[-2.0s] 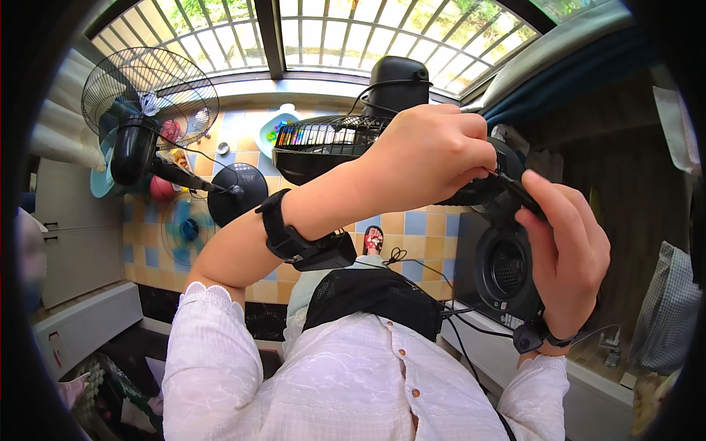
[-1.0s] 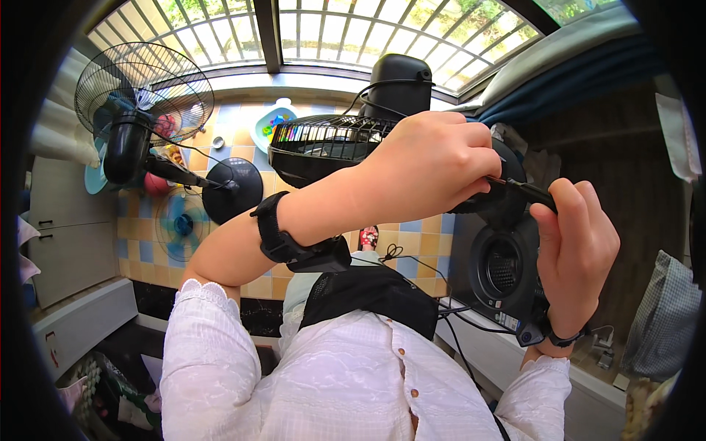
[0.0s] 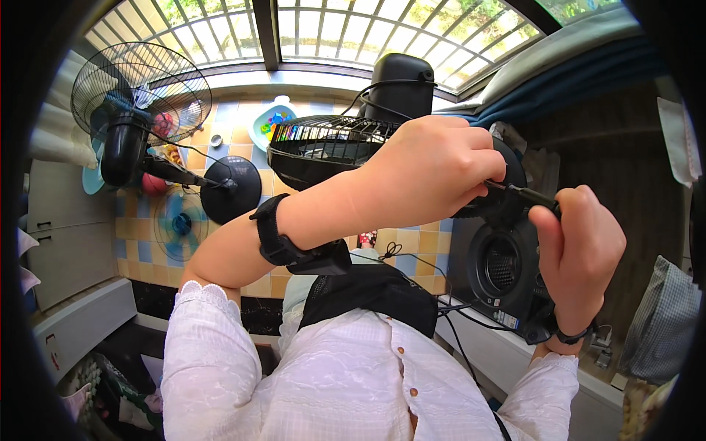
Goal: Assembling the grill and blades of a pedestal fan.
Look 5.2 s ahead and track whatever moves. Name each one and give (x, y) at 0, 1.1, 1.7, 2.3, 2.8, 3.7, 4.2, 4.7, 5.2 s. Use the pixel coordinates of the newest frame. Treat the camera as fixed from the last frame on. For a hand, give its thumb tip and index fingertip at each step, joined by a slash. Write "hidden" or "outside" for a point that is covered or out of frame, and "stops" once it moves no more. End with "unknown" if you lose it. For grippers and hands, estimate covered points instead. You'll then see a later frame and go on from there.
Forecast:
black-handled screwdriver: (534, 198) (533, 200) (519, 204) stops
left hand: (480, 188)/(489, 177) (479, 185)/(481, 177) stops
right hand: (527, 203)/(556, 212) (511, 208)/(559, 219) (536, 224)/(544, 199) (531, 230)/(538, 198) (524, 228)/(554, 202) (548, 224)/(536, 186) (527, 221)/(550, 207) (519, 217)/(554, 221) (520, 223)/(560, 225)

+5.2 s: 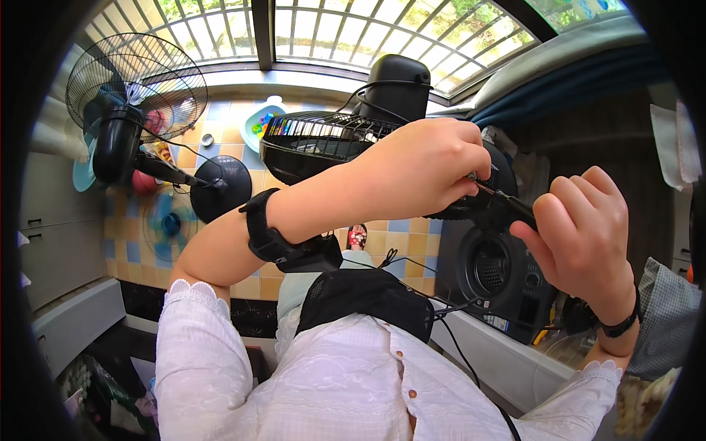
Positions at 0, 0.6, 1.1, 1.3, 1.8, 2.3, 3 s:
black pedestal fan: (355, 137) (344, 142) (410, 159) (410, 159) (410, 159) (350, 142) (346, 166)
black-handled screwdriver: (518, 208) (556, 229) (538, 185) (524, 209) (435, 256) (345, 387) (398, 372)
left hand: (472, 185)/(477, 178) (461, 194)/(468, 178) (452, 176)/(476, 150) (501, 272)/(498, 224) (449, 261)/(443, 249) (339, 374)/(350, 368) (391, 363)/(394, 359)
right hand: (519, 225)/(557, 227) (556, 235)/(584, 243) (542, 194)/(541, 186) (523, 215)/(521, 207) (493, 205)/(486, 197) (387, 112)/(372, 94) (355, 134)/(338, 133)

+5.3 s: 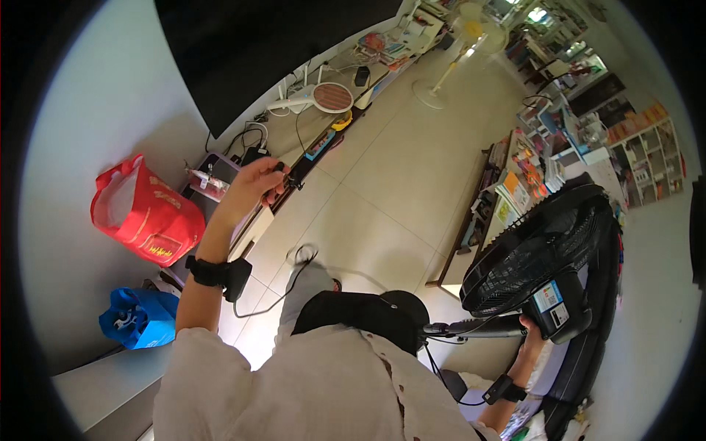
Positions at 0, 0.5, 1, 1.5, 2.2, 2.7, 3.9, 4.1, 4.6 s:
black pedestal fan: hidden hidden hidden (539, 84) (543, 71) (544, 64) (479, 6) (473, 5) (468, 7)
black-handled screwdriver: (280, 169) (378, 62) (441, 50) (471, 53) (473, 87) (475, 53) outside outside outside
left hand: (281, 175)/(288, 173) (382, 64)/(382, 68) (444, 53)/(443, 51) (472, 55)/(472, 54) (471, 83)/(469, 86) (474, 51)/(472, 52) outside outside outside

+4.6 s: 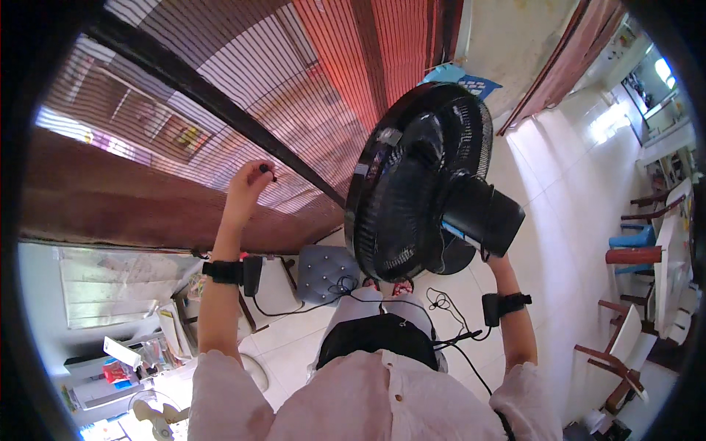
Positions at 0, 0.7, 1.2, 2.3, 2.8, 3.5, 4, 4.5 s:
black pedestal fan: (436, 196) (327, 169) (222, 129) (206, 80) (202, 88) (126, 152) (112, 187) (110, 199)
black-handled screwdriver: (267, 171) (215, 133) (167, 221) (178, 170) (176, 180) (151, 234) (133, 256) (123, 266)
left hand: (269, 175)/(272, 166) (217, 139)/(215, 133) (172, 220)/(168, 216) (180, 165)/(179, 169) (174, 177)/(175, 179) (150, 231)/(151, 234) (131, 255)/(132, 258) (122, 267)/(122, 268)
right hand: (471, 237)/(484, 212) (406, 227)/(414, 197) (317, 146)/(316, 122) (256, 85)/(257, 79) (244, 88)/(244, 81) (157, 142)/(154, 134) (135, 182)/(134, 175) (134, 195)/(135, 187)

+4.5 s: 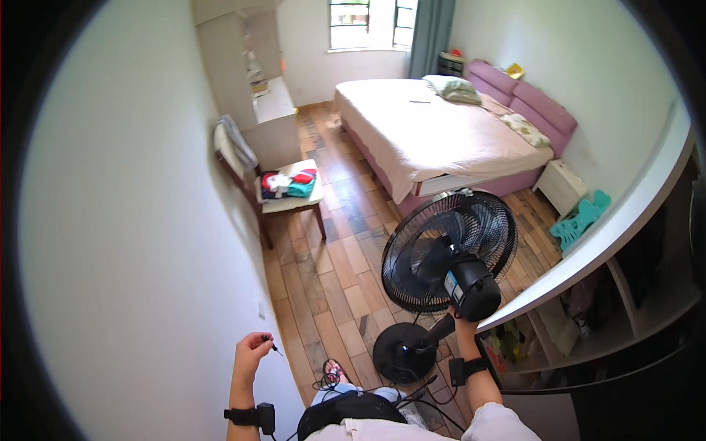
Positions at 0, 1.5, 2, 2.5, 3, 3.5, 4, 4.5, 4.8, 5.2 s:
black pedestal fan: (458, 267) (438, 181) (421, 173) stops
black-handled screwdriver: (272, 345) (272, 201) (272, 208) (271, 206) (259, 203) (250, 188) (241, 223) (234, 264) (240, 259) (248, 251)
black power cord with plug: hidden hidden hidden (440, 193) (405, 159) (300, 95) (234, 228) (209, 224) (226, 234) (234, 225)
left hand: (269, 341)/(269, 335) (264, 203)/(266, 200) (274, 207)/(276, 204) (272, 207)/(274, 203) (259, 203)/(260, 200) (253, 186)/(258, 183) (249, 238)/(255, 244) (227, 249)/(235, 251) (251, 249)/(256, 248) (259, 237)/(264, 242)
right hand: (450, 304)/(465, 296) (407, 213)/(420, 210) (413, 218)/(419, 217) (452, 193)/(453, 195) (418, 173)/(417, 173) (309, 107)/(308, 111) (254, 236)/(251, 235) (383, 129)/(394, 129) (394, 125)/(403, 127) (317, 166)/(311, 159)

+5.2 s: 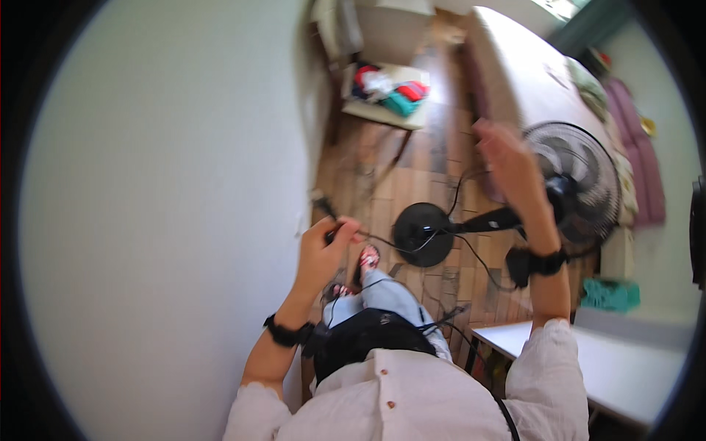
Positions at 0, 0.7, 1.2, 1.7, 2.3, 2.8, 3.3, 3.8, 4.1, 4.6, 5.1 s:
black pedestal fan: (557, 196) (557, 196) (557, 196) (557, 196) (557, 196) (557, 196) (557, 196) (539, 186) (529, 159) (490, 141) (480, 136)
black-handled screwdriver: (330, 236) (314, 299) (327, 295) (317, 292) (324, 290) (318, 286) (332, 259) (348, 269) (321, 300) (289, 331) (293, 357)
black power cord with plug: (325, 207) (324, 232) (309, 233) (310, 231) (304, 230) stops
left hand: (355, 224)/(358, 227) (307, 284)/(315, 284) (321, 286)/(329, 285) (311, 285)/(320, 282) (318, 284)/(327, 283) (308, 276)/(317, 277) (326, 237)/(336, 240) (346, 243)/(355, 245) (314, 272)/(323, 269) (274, 310)/(284, 304) (280, 351)/(279, 338)
right hand: (482, 158)/(478, 140) (322, 237)/(325, 238) (309, 235)/(312, 241) (310, 234)/(312, 239) (305, 232)/(307, 238) (327, 219)/(331, 218) (500, 228)/(519, 231) (494, 195)/(513, 200) (482, 169)/(501, 170) (428, 154)/(451, 151) (415, 156)/(429, 147)

